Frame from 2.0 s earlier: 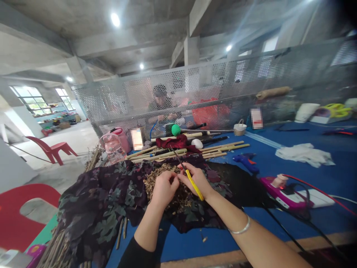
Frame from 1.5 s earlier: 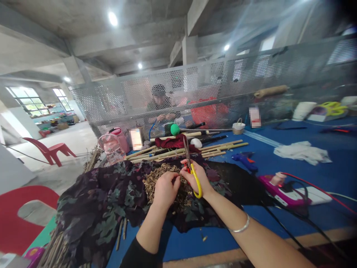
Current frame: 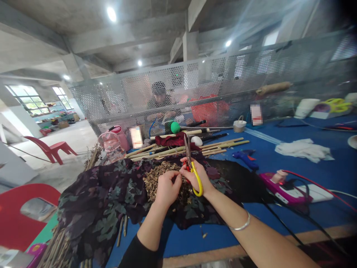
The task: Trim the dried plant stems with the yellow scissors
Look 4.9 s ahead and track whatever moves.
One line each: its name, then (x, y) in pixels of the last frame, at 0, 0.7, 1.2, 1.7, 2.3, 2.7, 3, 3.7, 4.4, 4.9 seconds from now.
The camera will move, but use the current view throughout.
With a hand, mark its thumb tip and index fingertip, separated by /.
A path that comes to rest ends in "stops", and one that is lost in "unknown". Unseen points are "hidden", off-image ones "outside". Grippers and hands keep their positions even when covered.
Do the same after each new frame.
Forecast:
yellow-handled scissors: (191, 165) (182, 177) (182, 178) (182, 177) (182, 178) (181, 177) (183, 177) (196, 163) (194, 165) (192, 166)
small dried plant stem: (179, 172) (168, 167) (169, 170) (168, 167) (168, 170) (167, 170) (165, 168) hidden hidden hidden
left hand: (180, 175)/(183, 177) (168, 167)/(171, 169) (171, 170)/(174, 173) (169, 168)/(173, 170) (168, 171)/(173, 170) (168, 170)/(171, 175) (165, 170)/(167, 173) (174, 173)/(173, 167) (166, 168)/(165, 162) (177, 176)/(175, 169)
right hand: (181, 170)/(182, 162) (172, 185)/(174, 166) (173, 188)/(174, 167) (172, 187)/(174, 171) (173, 189)/(175, 169) (173, 188)/(175, 172) (176, 188)/(178, 172) (187, 166)/(191, 157) (187, 166)/(190, 157) (185, 167)/(188, 158)

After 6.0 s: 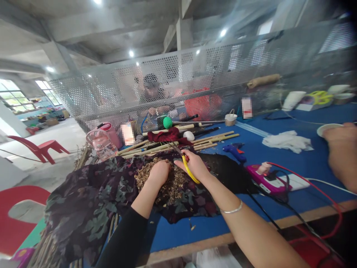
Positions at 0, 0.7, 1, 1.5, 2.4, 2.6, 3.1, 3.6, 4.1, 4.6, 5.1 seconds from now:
yellow-handled scissors: (184, 159) (176, 170) (172, 173) (171, 174) (170, 173) (170, 174) (170, 174) (171, 174) (176, 169) (183, 163) (184, 161)
small dried plant stem: hidden (156, 160) (160, 168) (159, 168) (159, 166) (158, 166) (158, 168) (158, 169) hidden hidden hidden
left hand: (168, 169)/(171, 171) (156, 161)/(159, 164) (160, 165)/(163, 169) (159, 166)/(161, 167) (159, 166)/(162, 167) (157, 165)/(160, 166) (158, 166)/(161, 169) (157, 169)/(161, 173) (153, 167)/(154, 167) (167, 177)/(165, 172) (172, 169)/(174, 169)
right hand: (177, 161)/(180, 153) (167, 179)/(169, 161) (164, 183)/(165, 163) (162, 184)/(164, 169) (160, 184)/(164, 167) (161, 182)/(165, 172) (162, 184)/(164, 167) (162, 185)/(165, 168) (168, 176)/(171, 166) (174, 164)/(177, 160) (175, 162)/(177, 158)

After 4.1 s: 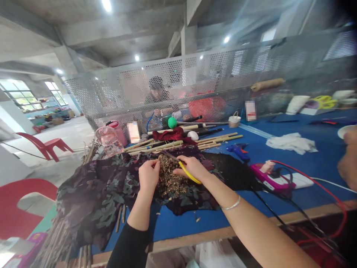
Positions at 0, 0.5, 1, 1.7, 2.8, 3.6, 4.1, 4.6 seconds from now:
yellow-handled scissors: (181, 165) (188, 159) (190, 157) (185, 161) (183, 164) (185, 161) (186, 158) (190, 155)
small dried plant stem: hidden hidden hidden (162, 157) (174, 164) (175, 164) (175, 164) (178, 161)
left hand: (159, 162)/(160, 162) (173, 172)/(171, 167) (178, 165)/(179, 166) (162, 158)/(162, 156) (174, 163)/(173, 166) (176, 164)/(177, 166) (176, 165)/(177, 168) (178, 165)/(181, 164)
right hand: (174, 171)/(176, 163) (180, 160)/(182, 156) (181, 158)/(183, 154) (176, 164)/(179, 157) (175, 166)/(172, 161) (177, 164)/(176, 156) (176, 163)/(176, 156) (178, 160)/(180, 152)

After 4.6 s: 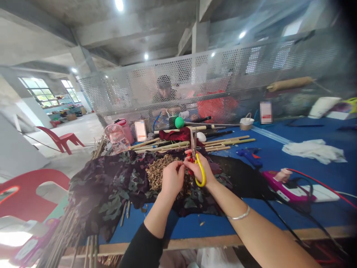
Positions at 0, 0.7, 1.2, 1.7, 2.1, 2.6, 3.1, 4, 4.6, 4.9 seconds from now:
yellow-handled scissors: (196, 158) (194, 158) (192, 160) (194, 158) (193, 161) (191, 161) (190, 161) (182, 172) stops
small dried plant stem: (184, 162) hidden hidden (182, 164) (180, 165) (179, 165) (177, 163) (171, 166) stops
left hand: (184, 166)/(186, 166) (94, 257)/(91, 248) (144, 189)/(144, 185) (180, 168)/(181, 164) (179, 168)/(182, 165) (179, 169)/(183, 166) (175, 164)/(178, 166) (170, 165)/(172, 165) stops
right hand: (184, 162)/(186, 154) (182, 164)/(185, 156) (181, 165)/(183, 157) (183, 161)/(185, 155) (181, 162)/(183, 156) (181, 163)/(183, 158) (178, 166)/(182, 158) (172, 185)/(175, 164) (175, 183)/(178, 166) (175, 180)/(179, 169)

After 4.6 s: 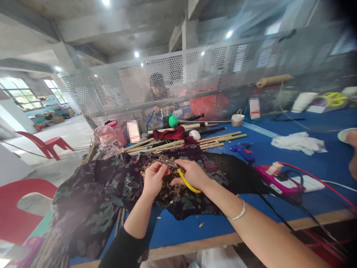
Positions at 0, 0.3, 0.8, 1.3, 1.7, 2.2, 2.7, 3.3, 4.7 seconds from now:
yellow-handled scissors: (180, 171) (180, 171) (178, 170) (177, 172) (177, 172) (178, 172) (180, 169) (197, 156) (200, 154)
left hand: (167, 164)/(168, 167) (166, 165)/(166, 168) (165, 163)/(165, 163) (167, 165)/(166, 164) (167, 164)/(166, 164) (166, 166)/(166, 167) (164, 166)/(164, 167) (166, 167)/(168, 166) (178, 161)/(175, 160)
right hand: (171, 185)/(173, 167) (172, 181)/(175, 170) (170, 184)/(171, 163) (169, 187)/(170, 164) (170, 185)/(171, 166) (170, 186)/(172, 167) (175, 181)/(175, 162) (186, 155)/(189, 148) (192, 151)/(191, 148)

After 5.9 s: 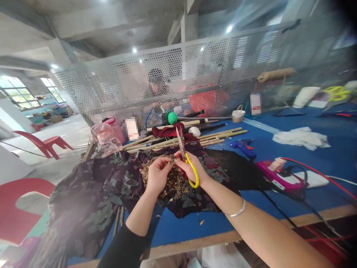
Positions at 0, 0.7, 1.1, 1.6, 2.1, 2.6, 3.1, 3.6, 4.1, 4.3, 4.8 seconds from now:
yellow-handled scissors: (186, 157) (190, 154) (188, 156) (185, 162) (178, 168) stops
small dried plant stem: (172, 162) (171, 159) (175, 163) (166, 158) (167, 162) (165, 162) (167, 163) (167, 164) (164, 161) (164, 160) (163, 163)
left hand: (172, 163)/(170, 161) (168, 166)/(171, 159) (174, 165)/(176, 164) (166, 158)/(168, 160) (168, 162)/(168, 163) (165, 160)/(165, 162) (168, 162)/(169, 164) (168, 162)/(169, 164) (166, 161)/(168, 160) stops
right hand: (176, 161)/(176, 157) (179, 160)/(180, 152) (177, 161)/(178, 153) (173, 167)/(176, 155) (169, 183)/(169, 159) (167, 182)/(168, 162) (166, 182)/(169, 157) (167, 182)/(170, 158) (168, 176)/(171, 159) (169, 173)/(171, 161) (168, 178)/(170, 161)

